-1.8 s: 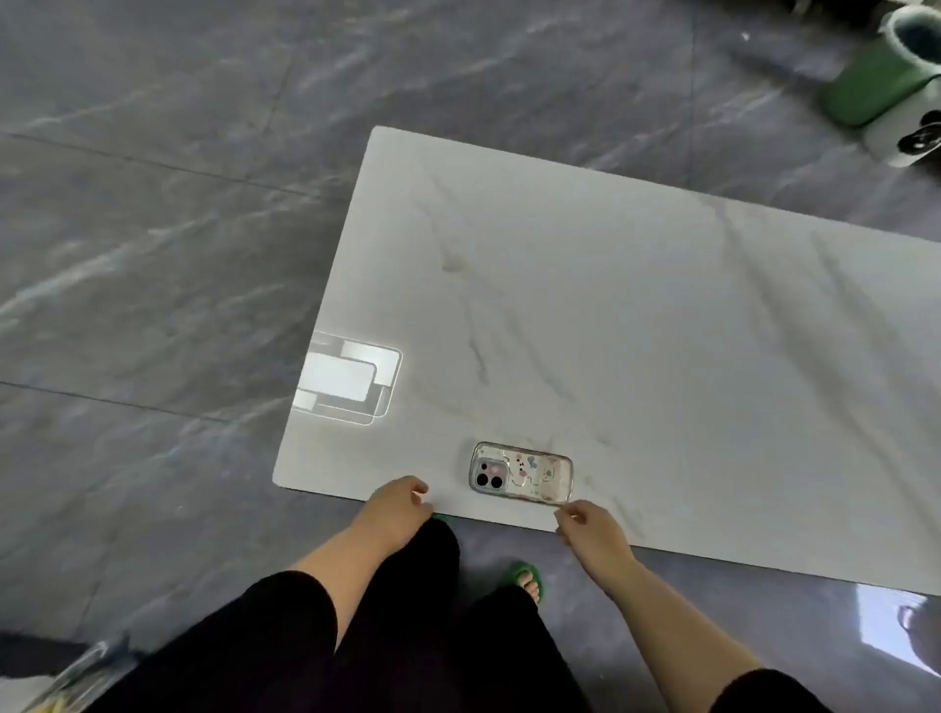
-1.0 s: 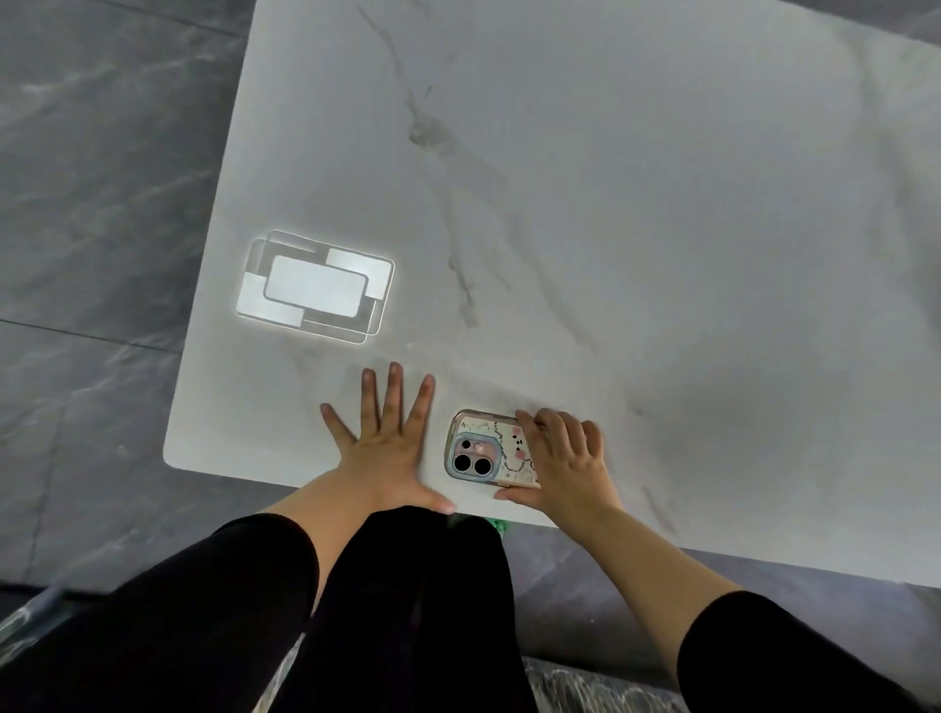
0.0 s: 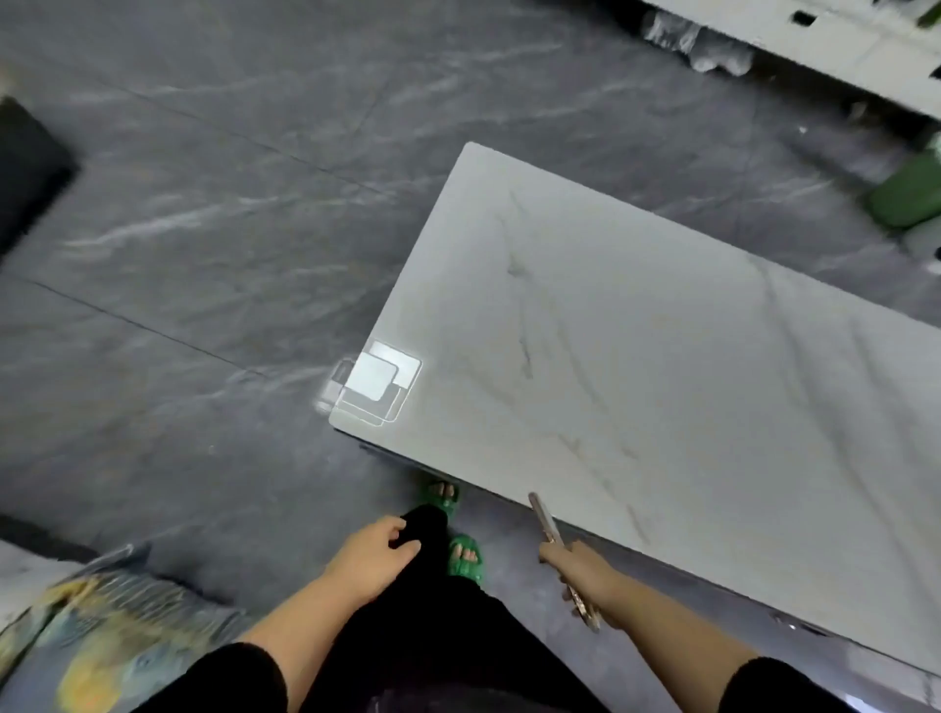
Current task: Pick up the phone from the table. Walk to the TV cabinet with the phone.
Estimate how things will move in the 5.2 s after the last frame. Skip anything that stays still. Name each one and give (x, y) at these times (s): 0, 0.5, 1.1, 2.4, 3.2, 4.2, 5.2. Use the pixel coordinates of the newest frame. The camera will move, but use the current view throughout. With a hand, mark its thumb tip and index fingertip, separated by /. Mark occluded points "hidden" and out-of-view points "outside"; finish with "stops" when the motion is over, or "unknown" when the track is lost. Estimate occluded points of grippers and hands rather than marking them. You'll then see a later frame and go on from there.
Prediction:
phone in a patterned case: (565, 560) (316, 514) (254, 348) (462, 60) outside outside outside
left hand: (420, 543)/(405, 526) (141, 647)/(154, 642) (18, 345)/(41, 351) outside outside outside outside
right hand: (539, 557)/(552, 566) (291, 530)/(323, 521) (229, 345)/(251, 366) (458, 64)/(449, 74) outside outside outside

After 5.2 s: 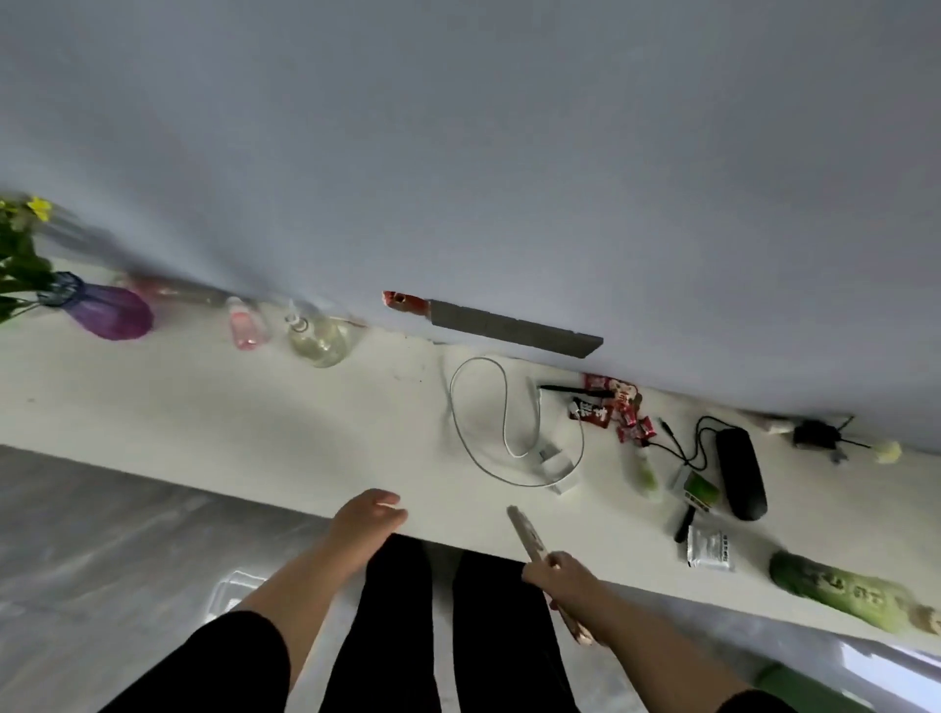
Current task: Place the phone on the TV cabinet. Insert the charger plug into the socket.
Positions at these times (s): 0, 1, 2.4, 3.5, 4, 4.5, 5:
phone in a patterned case: (550, 575) (442, 456) (454, 464) stops
white charger plug: (557, 469) (557, 469) (550, 495) (499, 359) (502, 353) stops
left hand: (406, 516)/(401, 504) (401, 488)/(393, 402) (440, 465)/(400, 402) (460, 429)/(394, 386) stops
right hand: (523, 570)/(540, 579) (422, 486)/(464, 445) (537, 496)/(561, 510) (496, 355)/(485, 371) (500, 349)/(491, 366) (499, 356)/(496, 352) (501, 353)/(493, 360)

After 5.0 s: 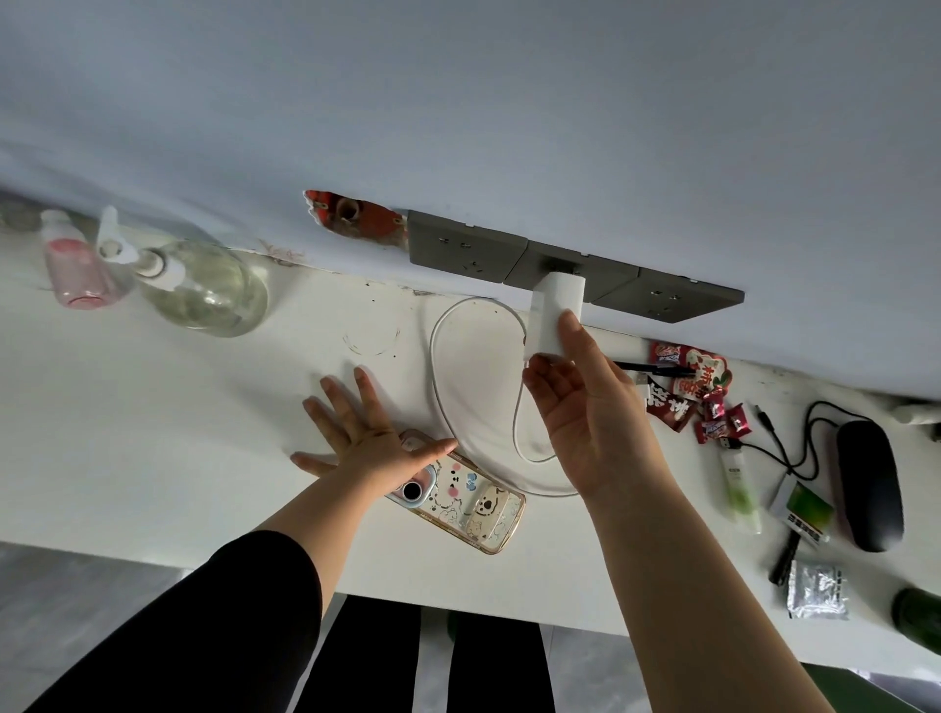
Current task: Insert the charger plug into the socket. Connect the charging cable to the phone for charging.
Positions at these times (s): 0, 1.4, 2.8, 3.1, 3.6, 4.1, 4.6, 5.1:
white charging cable: (510, 403) (510, 403) (493, 419) (491, 418) (492, 417) (504, 413) (501, 410) (520, 440)
left hand: (465, 440)/(355, 369) (466, 440)/(365, 371) (389, 422)/(324, 376) (388, 424)/(325, 376) (388, 423)/(326, 376) (389, 423)/(327, 375) (388, 424)/(327, 376) (406, 505)/(397, 413)
right hand: (558, 323)/(541, 335) (629, 406)/(641, 412) (531, 376)/(526, 389) (530, 375)/(528, 381) (533, 367)/(530, 368) (582, 393)/(590, 392) (588, 401)/(592, 399) (607, 516)/(615, 518)

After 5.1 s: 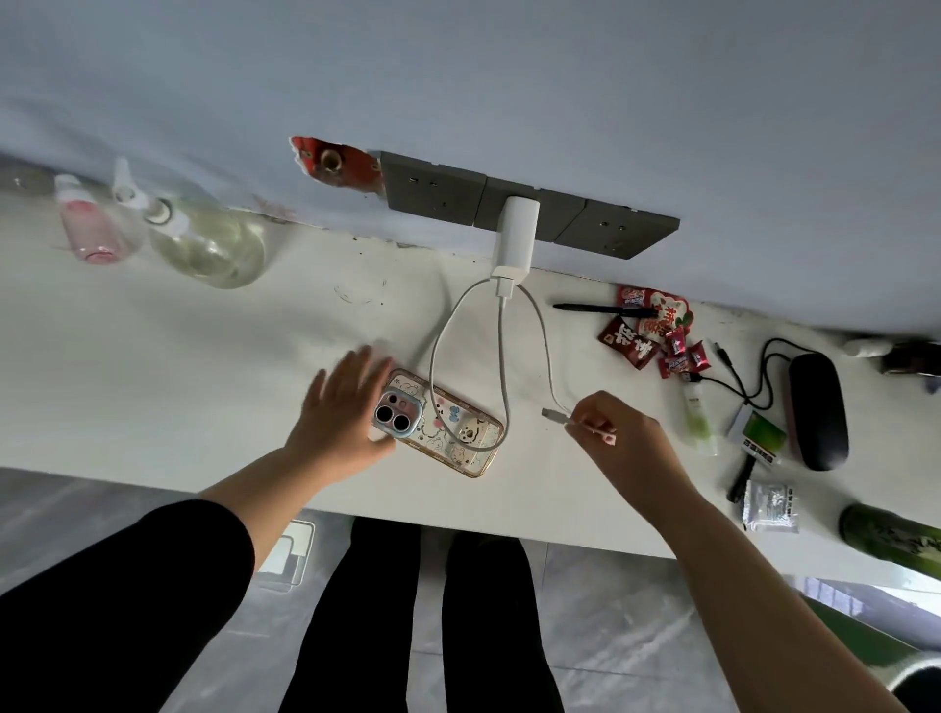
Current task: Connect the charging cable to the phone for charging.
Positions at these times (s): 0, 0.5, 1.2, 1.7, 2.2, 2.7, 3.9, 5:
phone in a patterned case: (437, 423) (386, 419) (375, 424) (304, 510) (263, 618) (330, 514) (345, 499) (379, 544)
white charging cable: (493, 368) (476, 371) (485, 375) (498, 426) (508, 475) (542, 480) (617, 377) (628, 405)
left hand: (396, 433)/(385, 352) (380, 465)/(348, 388) (398, 467)/(382, 394) (346, 567)/(315, 477) (351, 668)/(276, 578) (410, 635)/(353, 436) (435, 647)/(382, 386) (469, 704)/(418, 438)
right hand: (569, 429)/(574, 428) (505, 443)/(506, 444) (507, 434)/(511, 443) (582, 445)/(577, 456) (567, 472)/(557, 490) (560, 450)/(553, 463) (637, 512)/(659, 541) (636, 568)/(656, 586)

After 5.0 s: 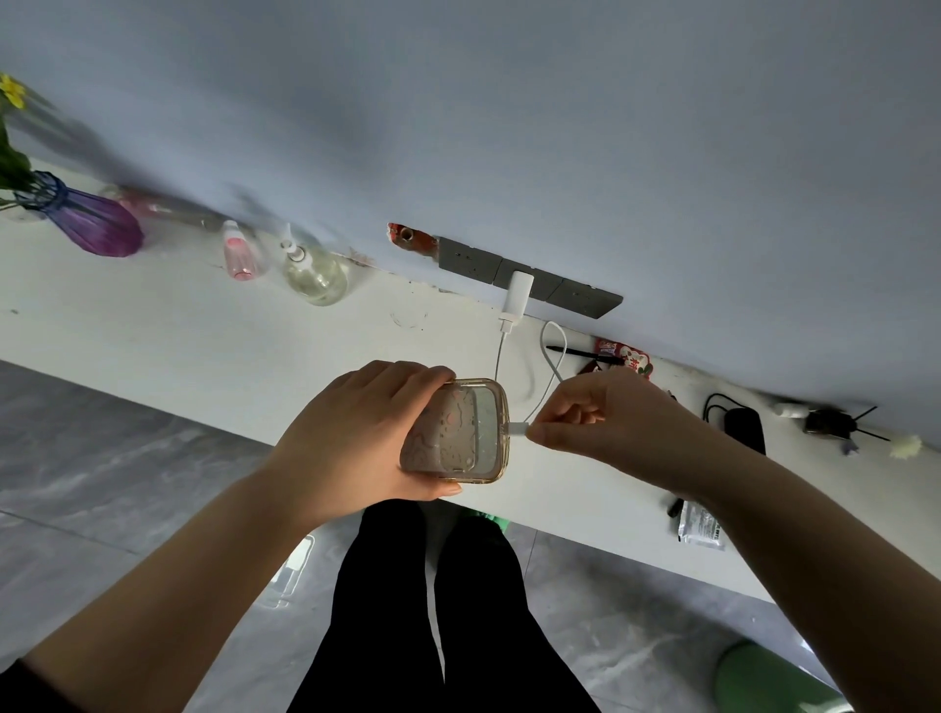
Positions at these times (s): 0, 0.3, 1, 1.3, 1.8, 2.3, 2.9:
phone in a patterned case: (421, 429) (425, 431) (431, 432) (446, 426) (416, 404) (377, 387) (379, 368)
white charging cable: (532, 372) (534, 371) (529, 366) (520, 350) (510, 397) (491, 391) (494, 391)
left hand: (452, 493)/(445, 382) (453, 494)/(443, 384) (457, 492)/(454, 387) (462, 477)/(456, 381) (343, 325)/(363, 372) (323, 350)/(330, 364) (333, 356)/(336, 349)
right hand: (523, 428)/(529, 435) (521, 429)/(531, 444) (513, 456)/(509, 403) (470, 478)/(451, 356) (470, 413)/(438, 432) (422, 368)/(419, 393) (429, 359)/(426, 372)

